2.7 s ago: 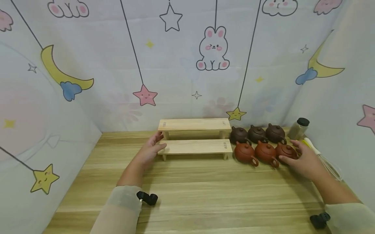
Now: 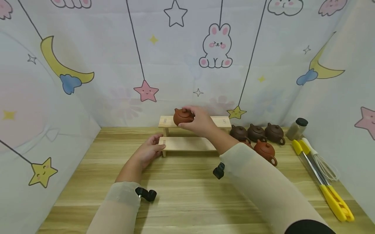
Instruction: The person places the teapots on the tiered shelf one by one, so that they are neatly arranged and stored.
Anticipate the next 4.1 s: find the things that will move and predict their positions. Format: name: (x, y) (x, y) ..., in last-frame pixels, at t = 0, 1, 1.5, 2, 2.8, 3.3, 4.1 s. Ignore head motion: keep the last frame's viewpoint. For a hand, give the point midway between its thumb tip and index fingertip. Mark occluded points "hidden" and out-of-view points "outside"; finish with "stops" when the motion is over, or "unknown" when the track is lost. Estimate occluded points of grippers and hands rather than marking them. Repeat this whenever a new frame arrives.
red clay teapot: (183, 117) (175, 115) stops
right hand: (177, 117) (171, 112) (189, 118) (231, 130) (259, 139) (256, 145) (256, 146)

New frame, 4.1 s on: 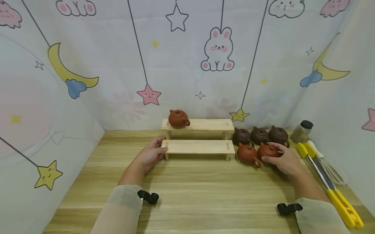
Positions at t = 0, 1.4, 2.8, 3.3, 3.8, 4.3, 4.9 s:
red clay teapot: (268, 153) (207, 126) (198, 118) stops
right hand: (260, 149) (200, 124) (196, 114) (219, 127) (242, 137) (243, 144) (240, 149)

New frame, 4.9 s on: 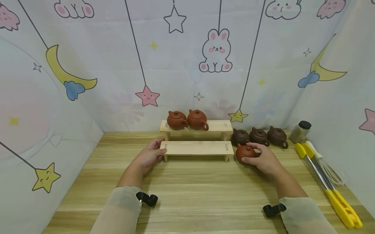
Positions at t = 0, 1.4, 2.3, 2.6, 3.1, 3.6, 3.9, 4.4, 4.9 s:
red clay teapot: (246, 154) (235, 135) (217, 119) stops
right hand: (239, 150) (229, 130) (212, 114) (211, 114) (218, 115) (246, 125) (258, 131) (274, 131) (271, 129)

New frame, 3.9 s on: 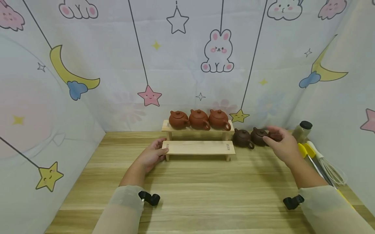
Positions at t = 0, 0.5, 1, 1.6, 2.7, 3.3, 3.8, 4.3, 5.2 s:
dark brown clay teapot: (277, 136) (277, 136) (278, 136) (279, 135) (266, 137) (233, 147) (202, 150) (185, 143) (178, 142)
right hand: (260, 131) (276, 130) (272, 129) (273, 131) (258, 134) (228, 144) (197, 147) (180, 141) (174, 140)

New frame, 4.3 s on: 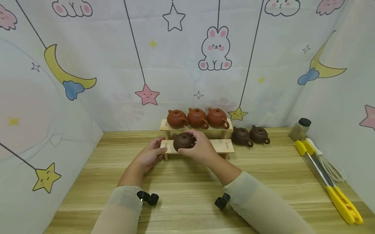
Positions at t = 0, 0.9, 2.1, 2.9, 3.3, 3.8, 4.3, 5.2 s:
right hand: (178, 140) (172, 139) (225, 140) (256, 129) (256, 128) (253, 131) (253, 131) (248, 132)

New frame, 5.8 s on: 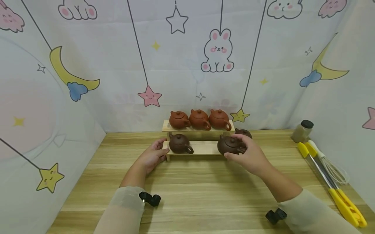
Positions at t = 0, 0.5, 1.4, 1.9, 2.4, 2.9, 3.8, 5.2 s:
dark brown clay teapot: (229, 146) (208, 146) (201, 144) stops
dark brown clay teapot: (243, 135) (243, 135) (243, 135) (243, 135) (243, 135) (242, 137) (244, 138) (227, 144)
right hand: (224, 143) (203, 144) (198, 141) (212, 144) (231, 142) (241, 135) (239, 134) (222, 141)

